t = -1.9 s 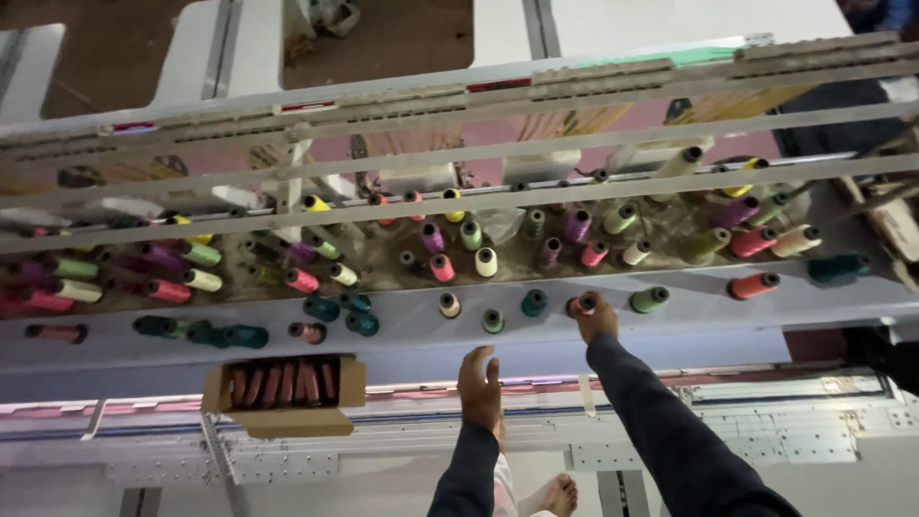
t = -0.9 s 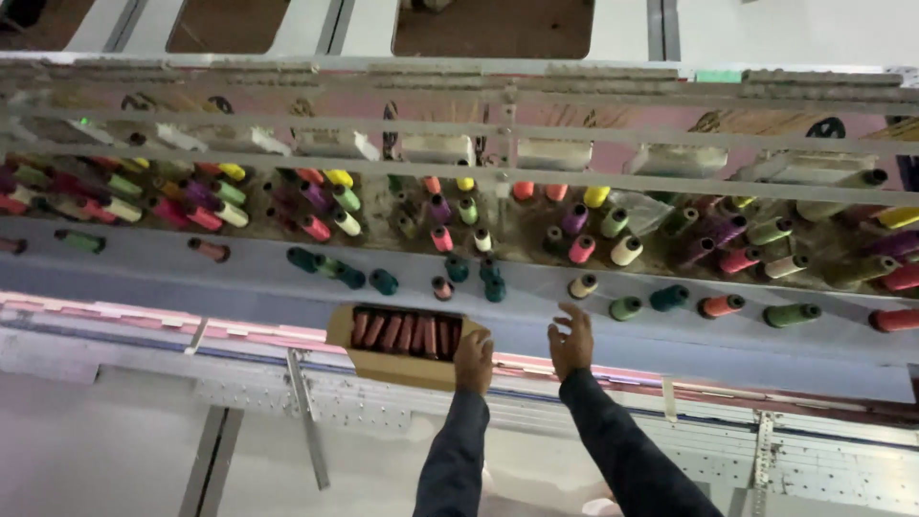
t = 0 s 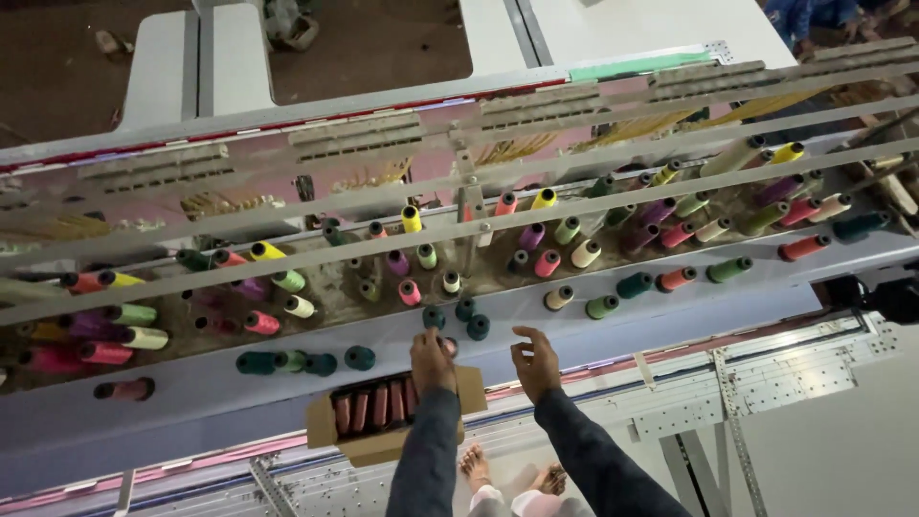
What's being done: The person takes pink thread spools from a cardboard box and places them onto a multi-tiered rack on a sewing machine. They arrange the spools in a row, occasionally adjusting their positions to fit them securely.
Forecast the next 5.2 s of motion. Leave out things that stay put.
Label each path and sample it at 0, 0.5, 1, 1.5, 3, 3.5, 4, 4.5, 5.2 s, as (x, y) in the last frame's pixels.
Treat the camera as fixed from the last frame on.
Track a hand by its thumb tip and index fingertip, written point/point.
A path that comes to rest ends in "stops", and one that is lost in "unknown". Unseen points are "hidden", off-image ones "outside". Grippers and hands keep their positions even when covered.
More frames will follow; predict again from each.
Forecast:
dusty pink thread spool: (447, 348) (523, 334) (601, 304) (639, 308) (583, 288) (575, 274) (541, 213) (524, 200) (529, 205)
coral thread spool: (505, 204) (505, 204) (505, 204) (505, 204) (509, 214) (508, 197) (521, 223) (518, 273) (532, 289)
left hand: (445, 351)/(437, 331) (504, 311)/(487, 303) (534, 337)/(554, 340) (565, 352)/(579, 363) (514, 237)/(522, 213) (526, 226)/(519, 195) (535, 248)/(536, 225) (527, 288)/(499, 269) (540, 298)/(512, 277)
right hand: (515, 348)/(514, 329) (526, 353)/(532, 320) (604, 310)/(587, 311) (654, 293)/(640, 284) (577, 288)/(579, 282) (569, 282)/(569, 281) (531, 238)/(531, 216) (520, 218)/(528, 189) (547, 319)/(536, 326)

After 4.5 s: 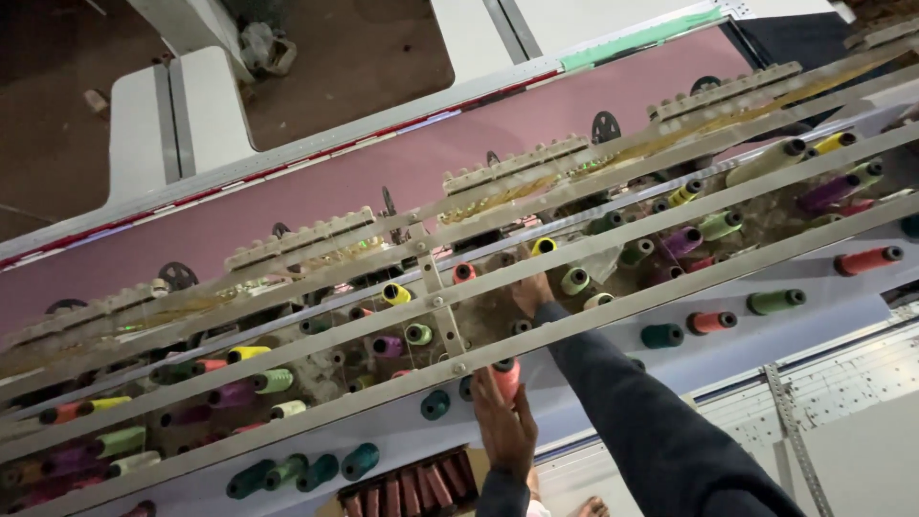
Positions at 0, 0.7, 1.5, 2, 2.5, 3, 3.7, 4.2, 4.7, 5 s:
coral thread spool: (504, 378) (527, 403) outside (685, 429) (675, 419) (681, 418) (670, 408) (705, 425) (536, 471) (560, 463)
left hand: (518, 387)/(484, 365) (534, 401)/(501, 372) (528, 413)/(537, 417) (496, 416)/(507, 423) (514, 417)/(530, 420) (510, 426)/(528, 433) (502, 412)/(519, 422) (506, 419)/(518, 429) (544, 446)/(540, 448) (555, 422)/(549, 431)
right hand: (510, 276)/(514, 241) (549, 416)/(536, 423) outside/(621, 498) (695, 394)/(688, 403) (684, 391)/(685, 387) (703, 392)/(693, 386) (694, 380)/(685, 381) (722, 399)/(723, 387) (540, 437)/(530, 403) (542, 391)/(531, 351)

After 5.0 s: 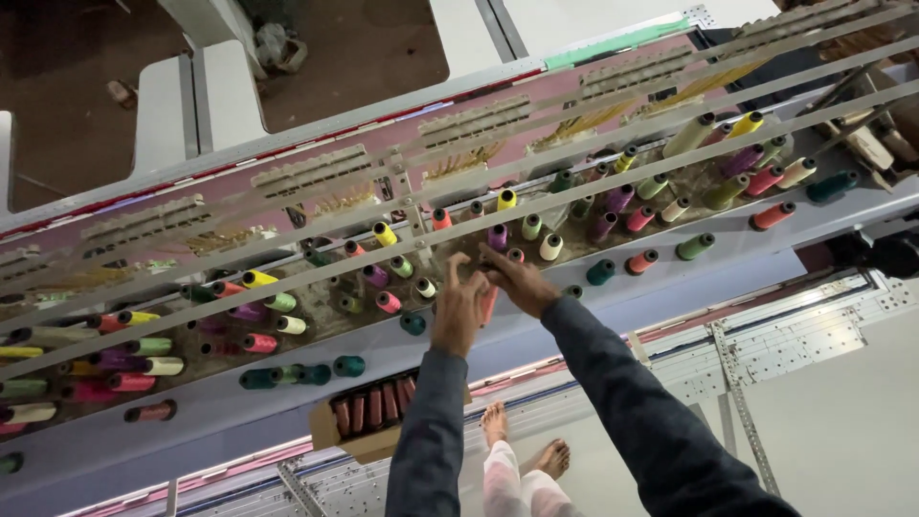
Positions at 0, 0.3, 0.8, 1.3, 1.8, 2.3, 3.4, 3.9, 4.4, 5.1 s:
coral thread spool: (487, 303) (498, 300) (526, 281) (545, 369) (602, 352) (648, 373) (542, 436) (527, 403) (526, 332) (509, 298)
left hand: (489, 285)/(484, 292) (487, 268)/(490, 276) (451, 282)/(464, 291) (436, 294)/(445, 297) (440, 303)/(452, 311) (383, 344)/(383, 349) (514, 409)/(508, 416) (499, 412)/(508, 398) (500, 398)/(500, 382) (448, 400)/(443, 390)
right hand: (485, 274)/(477, 245) (497, 262)/(493, 236) (536, 273)/(528, 276) (520, 383)/(516, 362) (585, 341)/(587, 329) (624, 360)/(639, 352) (529, 423)/(534, 409) (515, 410)/(518, 404) (511, 328)/(526, 320) (520, 320)/(538, 304)

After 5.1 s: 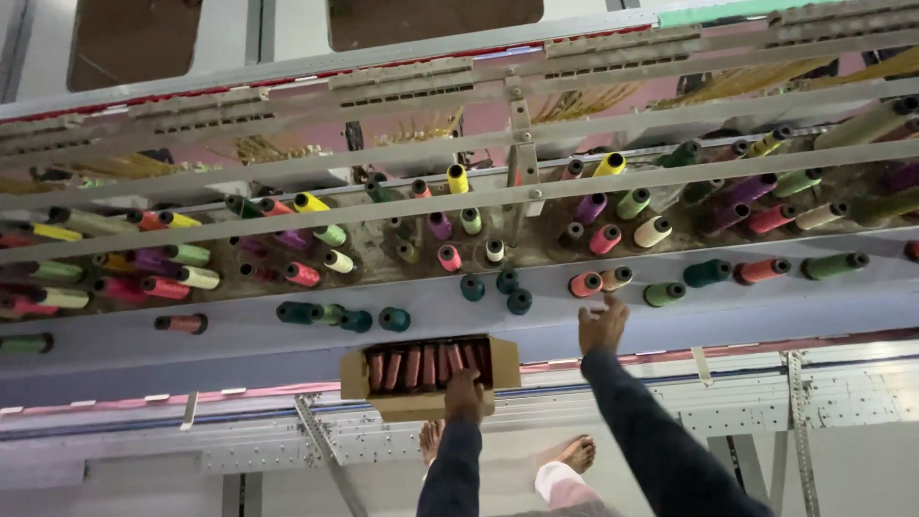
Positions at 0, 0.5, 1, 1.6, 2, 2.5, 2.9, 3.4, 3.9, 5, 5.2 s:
dusty pink thread spool: hidden (459, 366) (441, 364) (433, 360) (424, 351) (496, 326) (483, 328) (449, 347) (450, 335) (430, 210) hidden
slim coral thread spool: (421, 190) (421, 190) (421, 190) (421, 190) (421, 190) (421, 190) (421, 190) (421, 190) (425, 206) (310, 277) (321, 282)
left hand: (483, 379)/(479, 367) (447, 359)/(450, 351) (428, 363)/(436, 358) (435, 380)/(419, 320) (450, 375)/(462, 386) (408, 387)/(411, 408) (424, 360)/(430, 359) (407, 239)/(411, 237) (436, 220)/(446, 189) (334, 293)/(310, 263) (341, 295)/(317, 268)
right hand: (584, 309)/(608, 296) (457, 367)/(477, 356) (438, 356)/(457, 348) (438, 367)/(459, 348) (451, 348)/(454, 328) (532, 303)/(513, 295) (507, 315)/(499, 298) (466, 345)/(463, 348) (473, 338)/(473, 342) (430, 207)/(447, 180) (424, 257)/(448, 229)

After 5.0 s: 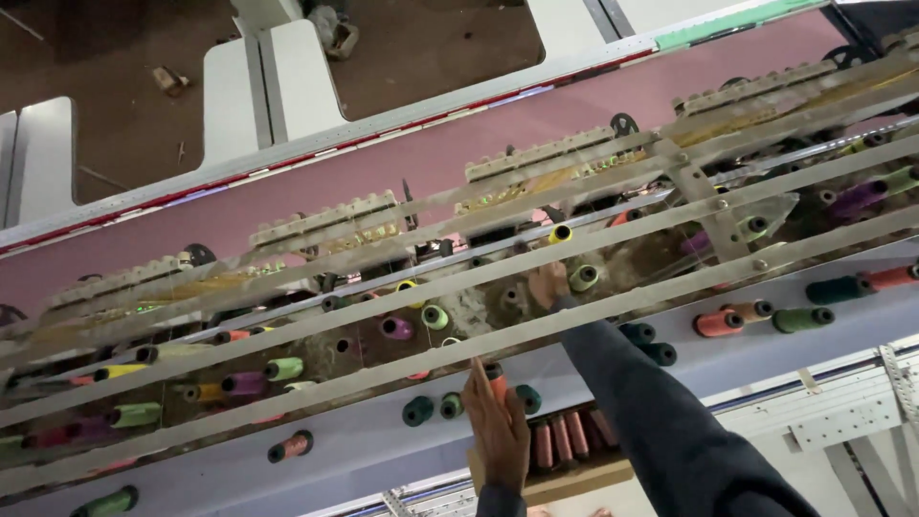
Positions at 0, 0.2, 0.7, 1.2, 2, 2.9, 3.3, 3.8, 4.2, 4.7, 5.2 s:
dusty pink thread spool: (534, 273) hidden hidden hidden (559, 305) stops
slim coral thread spool: (495, 382) (503, 385) (554, 419) (565, 445) (646, 499) (685, 405) (557, 468) (593, 450) (639, 449) (648, 507) (712, 455)
left hand: (510, 392)/(475, 363) (513, 391)/(479, 365) (544, 407)/(515, 380) (553, 423)/(520, 392) (547, 403)/(563, 407) (540, 418)/(550, 412) (548, 438)/(550, 443) (538, 373)/(546, 388) (529, 377)/(546, 395) (507, 392)/(530, 407) (486, 392)/(491, 385)
right hand: (526, 268)/(542, 238) (544, 323)/(561, 290) (591, 438)/(564, 424) (575, 444)/(562, 459) (643, 508)/(630, 455) (681, 401)/(692, 384) (553, 411)/(534, 380) (564, 375)/(559, 336) (607, 418)/(604, 391) (615, 505)/(611, 485) (671, 444)/(678, 431)

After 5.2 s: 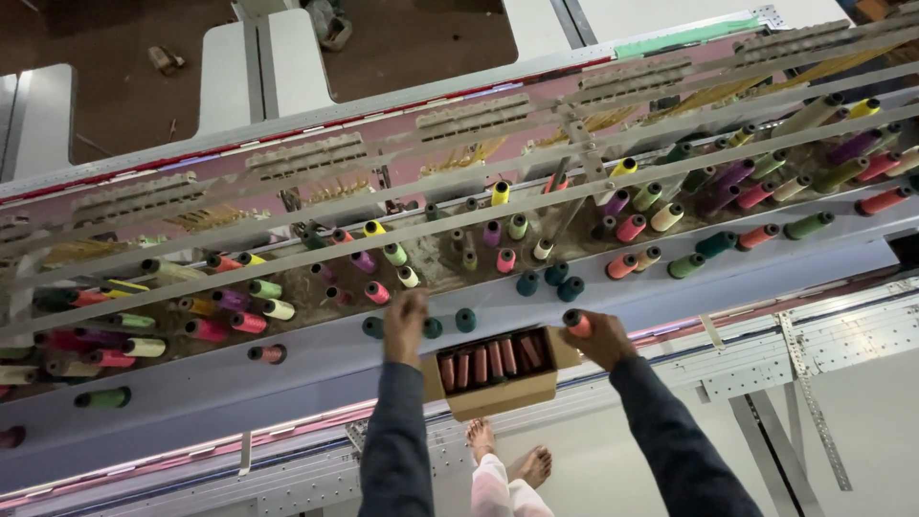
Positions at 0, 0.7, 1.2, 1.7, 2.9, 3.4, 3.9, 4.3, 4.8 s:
slim coral thread spool: (579, 325) (612, 380) (538, 438) (545, 434) (517, 369) (543, 384) (553, 325) (499, 298) (495, 288)
dusty pink thread spool: hidden hidden hidden hidden hidden hidden (490, 355) (471, 349) (492, 331)
left hand: (422, 293)/(427, 289) (414, 394)/(426, 400) (517, 462)/(519, 467) (529, 392)/(528, 415) (507, 387)/(509, 360) (480, 354)/(471, 335) (511, 395)/(516, 405) (498, 359)/(498, 369) (497, 327)/(499, 326)
right hand: (561, 333)/(570, 327) (601, 387)/(607, 389) (528, 450)/(515, 443) (533, 445)/(534, 426) (503, 385)/(501, 376) (526, 397)/(527, 392) (543, 311)/(560, 337) (488, 303)/(494, 288) (507, 312)/(486, 323)

